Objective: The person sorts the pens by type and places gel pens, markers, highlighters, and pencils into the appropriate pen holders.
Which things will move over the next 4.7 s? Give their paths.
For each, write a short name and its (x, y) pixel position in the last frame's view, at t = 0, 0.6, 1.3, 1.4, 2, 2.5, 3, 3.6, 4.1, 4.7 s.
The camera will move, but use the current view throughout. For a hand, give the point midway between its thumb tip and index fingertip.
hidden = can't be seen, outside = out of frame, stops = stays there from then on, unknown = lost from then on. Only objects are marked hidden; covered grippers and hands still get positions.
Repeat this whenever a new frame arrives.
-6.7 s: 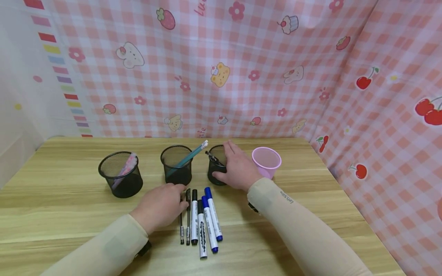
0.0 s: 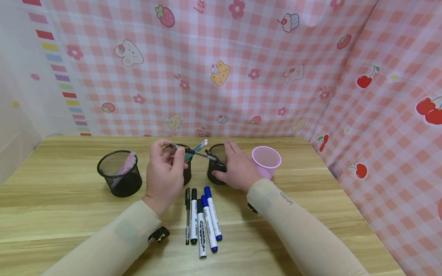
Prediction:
black gel pen: (194, 153) (202, 153) (211, 156) (211, 156) (217, 158) stops
left hand: (179, 146) (187, 145) (197, 148) (198, 149) (200, 151) (202, 158) (194, 185) (190, 192) stops

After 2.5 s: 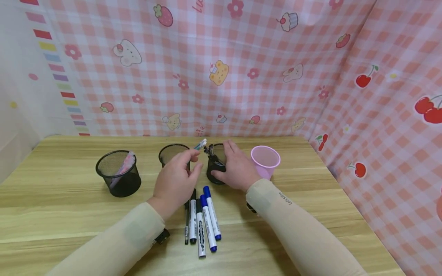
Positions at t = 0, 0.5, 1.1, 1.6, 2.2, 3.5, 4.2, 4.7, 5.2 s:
black gel pen: (186, 217) (186, 217) (186, 217) (188, 217) (187, 218) (173, 215) (196, 180) (196, 148) (200, 148)
left hand: (201, 158) (193, 185) (190, 192) (189, 191) (188, 194) (188, 190) (193, 158) (187, 139) (189, 140)

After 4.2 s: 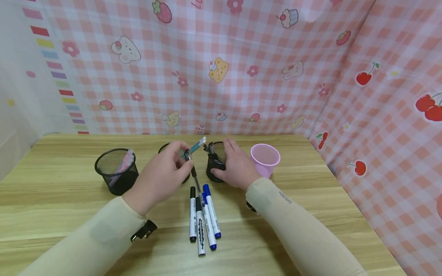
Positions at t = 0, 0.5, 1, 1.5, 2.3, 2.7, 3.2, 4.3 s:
black gel pen: (195, 179) (195, 146) (200, 146) (198, 147) (198, 149) (200, 150) (204, 152) (213, 157)
left hand: (193, 156) (186, 137) (188, 138) (186, 139) (186, 142) (188, 143) (191, 144) (200, 149)

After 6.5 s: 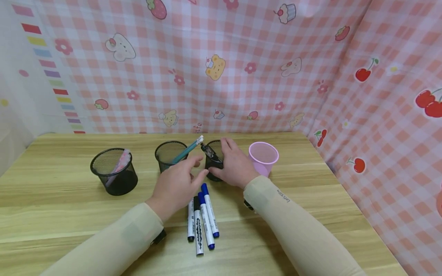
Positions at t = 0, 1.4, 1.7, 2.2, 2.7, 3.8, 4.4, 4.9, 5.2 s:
white marker with black cap: (191, 215) (191, 215) (191, 215) (191, 215) (191, 215) (180, 210) (179, 210) (183, 203) (188, 198)
left hand: (206, 162) (200, 185) (196, 190) (191, 196) (191, 199) (186, 190) (188, 190) (191, 181) (195, 175)
right hand: (215, 152) (236, 145) (249, 145) (259, 151) stops

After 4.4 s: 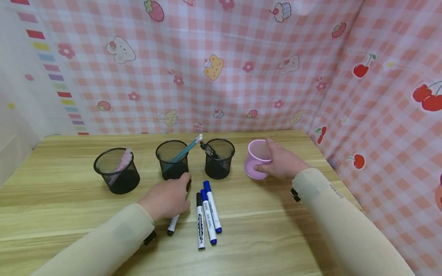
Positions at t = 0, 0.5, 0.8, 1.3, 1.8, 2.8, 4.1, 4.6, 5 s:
white marker with black cap: (180, 208) (184, 201) (188, 196) (194, 186) (201, 172) (224, 138) (249, 149) (257, 155) (257, 155)
left hand: (189, 188) (192, 179) (195, 173) (198, 166) (202, 155) (215, 128) (238, 138) (242, 142) (243, 146)

